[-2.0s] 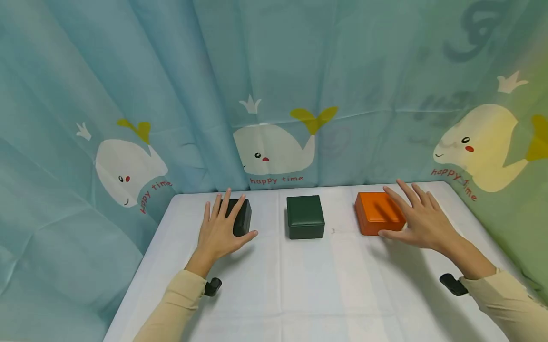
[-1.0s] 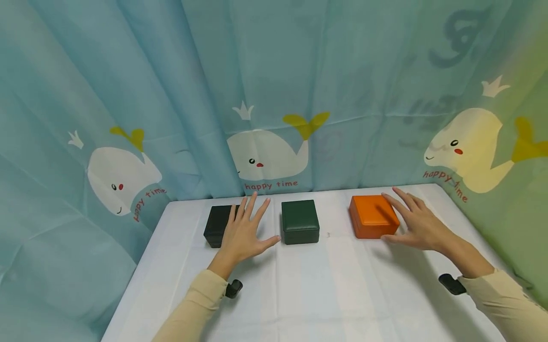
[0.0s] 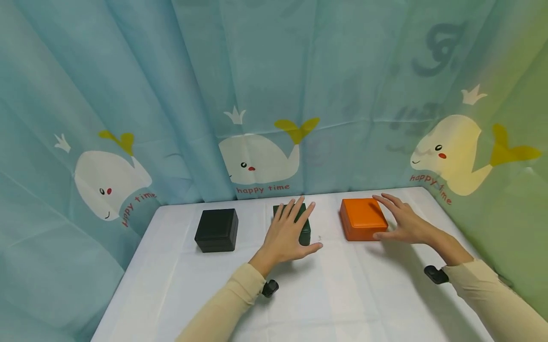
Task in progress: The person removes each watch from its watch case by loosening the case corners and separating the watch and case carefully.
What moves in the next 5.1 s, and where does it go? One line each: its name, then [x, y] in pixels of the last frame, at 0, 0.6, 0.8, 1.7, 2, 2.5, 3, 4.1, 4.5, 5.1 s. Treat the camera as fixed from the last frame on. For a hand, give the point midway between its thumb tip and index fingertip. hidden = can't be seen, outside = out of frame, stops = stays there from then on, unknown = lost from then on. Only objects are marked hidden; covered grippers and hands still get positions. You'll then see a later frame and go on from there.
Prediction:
left hand: [318, 224] [350, 225] [351, 224] [353, 221] [351, 221] stops

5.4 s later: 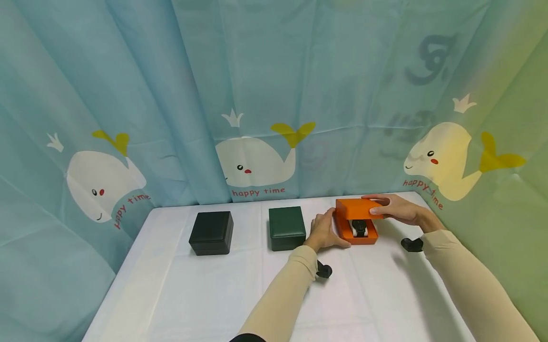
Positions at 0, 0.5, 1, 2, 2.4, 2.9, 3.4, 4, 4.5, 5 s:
right hand: [367, 206] [367, 201] [366, 193] [367, 191] [377, 192] [378, 202] [374, 213] [368, 220] stops

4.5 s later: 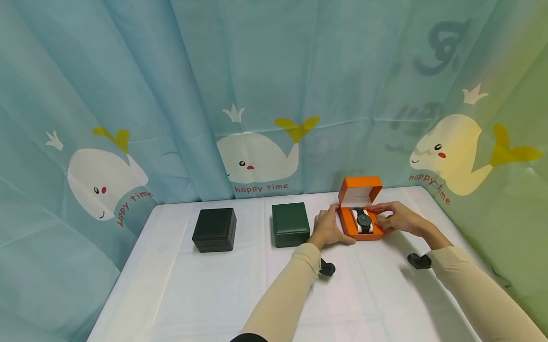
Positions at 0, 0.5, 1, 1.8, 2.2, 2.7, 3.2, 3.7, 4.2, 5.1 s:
left hand: [348, 223] [348, 223] [348, 223] [352, 220] [355, 221] [361, 220] [361, 221] [359, 223] [360, 223] [363, 220]

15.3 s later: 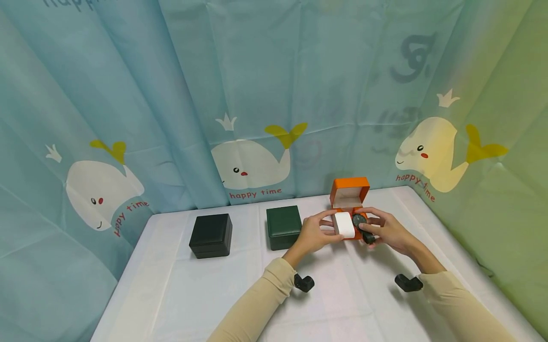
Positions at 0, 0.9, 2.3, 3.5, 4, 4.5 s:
black wristwatch: [362, 226] [367, 225] [375, 250] [369, 263] stops
right hand: [358, 220] [366, 222] [376, 248] [369, 260] [366, 261] [364, 262]

